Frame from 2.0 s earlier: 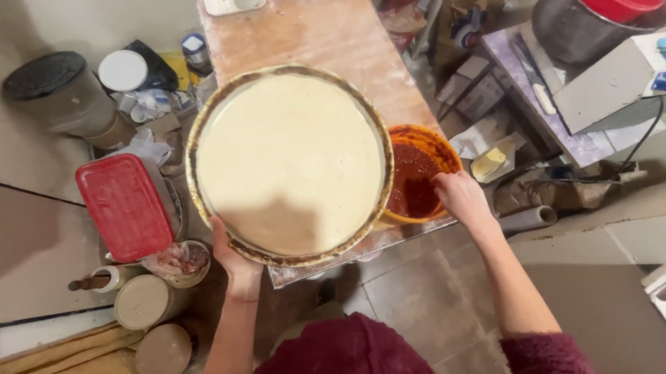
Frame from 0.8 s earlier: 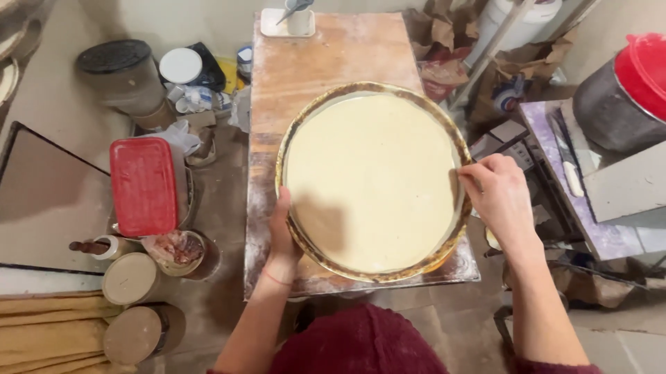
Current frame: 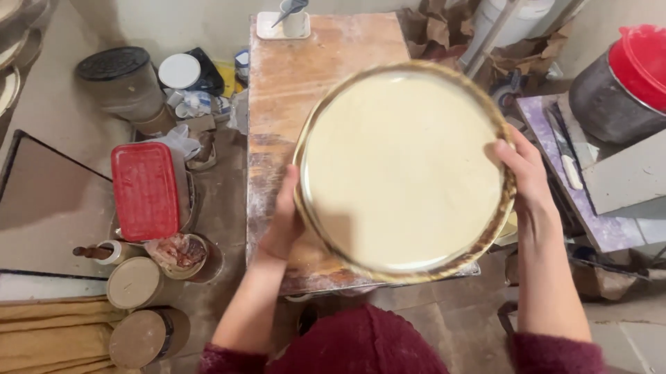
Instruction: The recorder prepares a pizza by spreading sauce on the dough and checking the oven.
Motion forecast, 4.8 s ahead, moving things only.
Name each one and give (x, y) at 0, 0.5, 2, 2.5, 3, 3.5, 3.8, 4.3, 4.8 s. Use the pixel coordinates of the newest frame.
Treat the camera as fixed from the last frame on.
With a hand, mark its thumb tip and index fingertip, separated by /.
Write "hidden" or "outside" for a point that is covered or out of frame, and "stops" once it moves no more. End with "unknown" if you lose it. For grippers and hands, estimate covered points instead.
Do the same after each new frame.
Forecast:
round metal pizza pan with dough: (405, 171) (366, 154) (369, 155) (370, 152) (363, 151) (371, 159) (385, 177) (395, 199) (404, 200)
left hand: (295, 169)/(333, 163) (301, 192)/(319, 196) (296, 193)/(315, 185) (296, 189)/(319, 182) (291, 187)/(312, 181) (284, 184)/(312, 176) (294, 187)/(322, 180) (305, 191)/(329, 186) (320, 183)/(342, 178)
right hand: (499, 145)/(497, 120) (447, 217)/(453, 210) (453, 181)/(442, 168) (461, 189)/(461, 162) (465, 203)/(463, 170) (440, 202)/(433, 183) (415, 185)/(415, 154) (385, 186)/(387, 139) (354, 261)/(336, 217)

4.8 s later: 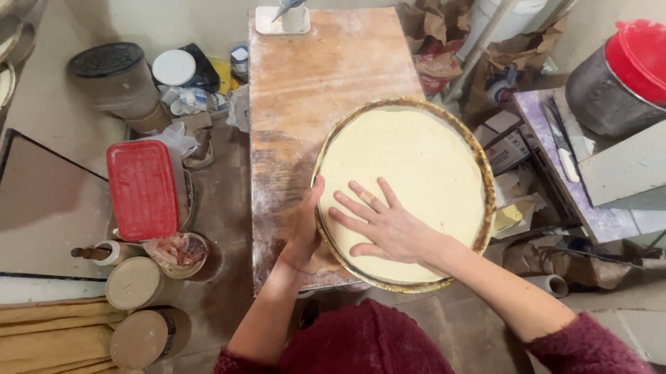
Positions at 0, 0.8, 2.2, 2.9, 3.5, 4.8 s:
round metal pizza pan with dough: (403, 194) (373, 179) (278, 159) (300, 165) (296, 164) (386, 204)
left hand: (318, 178)/(340, 172) (282, 175)/(309, 166) (194, 202)/(216, 177) (216, 198)/(236, 177) (209, 201)/(232, 176) (300, 201)/(329, 198)
right hand: (353, 256)/(335, 211) (449, 219)/(430, 213) (386, 237)/(375, 220) (423, 234)/(420, 229) (434, 222)/(418, 209) (445, 182)/(428, 166)

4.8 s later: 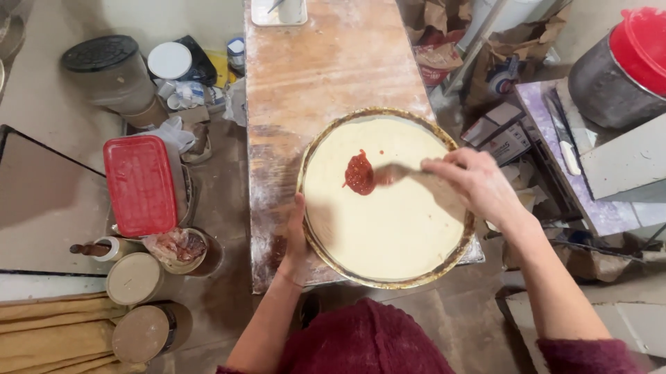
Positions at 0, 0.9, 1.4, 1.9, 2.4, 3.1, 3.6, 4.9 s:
round metal pizza pan with dough: (385, 197) (398, 193) (402, 190) (409, 195) (383, 179) (272, 160) (325, 173) (363, 209)
metal spoon: (406, 171) (377, 172) (393, 143) (408, 136) (400, 202) (414, 192) (449, 196) (432, 149)
left hand: (298, 195)/(328, 191) (307, 185)/(335, 181) (308, 180)/(336, 172) (319, 176)/(348, 169) (296, 165)/(324, 156) (187, 202)/(205, 174) (244, 185)/(263, 166) (264, 176)/(299, 170)
right hand: (445, 175)/(427, 158) (410, 185)/(393, 174) (432, 167)/(420, 146) (427, 155)/(416, 140) (439, 207)/(415, 193) (427, 202)/(420, 190) (477, 214)/(469, 197) (482, 149)/(449, 141)

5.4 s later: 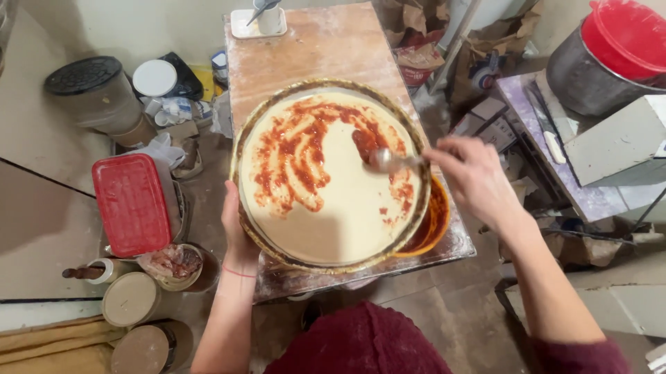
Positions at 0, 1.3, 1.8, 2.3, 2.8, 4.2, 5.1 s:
round metal pizza pan with dough: (330, 176) (327, 159) (347, 189) (337, 178) (345, 182) (366, 190) (371, 190)
metal spoon: (401, 161) (360, 186) (384, 141) (393, 212) (369, 183) (344, 157) (375, 231)
left hand: (227, 180)/(262, 160) (238, 190)/(265, 165) (245, 184)/(279, 169) (236, 174)/(268, 158) (250, 169)/(283, 156) (274, 162)/(304, 155) (282, 155)/(312, 153)
right hand: (448, 171)/(426, 156) (401, 195)/(385, 184) (419, 150)/(400, 140) (423, 204)/(402, 199) (416, 175)/(393, 163) (392, 165)/(370, 149) (400, 215)/(374, 215)

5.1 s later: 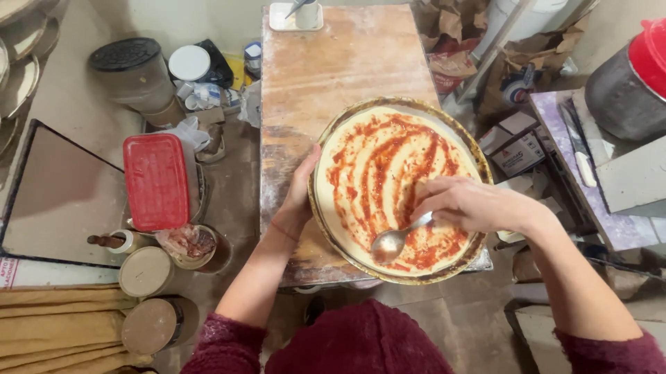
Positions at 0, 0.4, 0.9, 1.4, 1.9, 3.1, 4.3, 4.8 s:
round metal pizza pan with dough: (401, 191) (410, 199) (399, 185) (404, 181) (411, 189) (413, 194) (380, 183) (388, 178)
metal spoon: (404, 233) (378, 154) (402, 203) (410, 158) (378, 190) (368, 186) (440, 181) (443, 138)
left hand: (315, 147)/(345, 148) (327, 151)/(356, 155) (309, 148)/(338, 147) (309, 149)/(340, 146) (319, 151)/(349, 148) (321, 155)/(352, 153) (290, 174)/(321, 163) (300, 185)/(328, 169)
right hand: (430, 220)/(404, 217) (414, 170)/(391, 157) (449, 198)/(422, 186) (453, 171)/(437, 155) (417, 194)/(393, 188) (419, 186)/(391, 171) (475, 198)/(465, 184) (467, 164)/(455, 147)

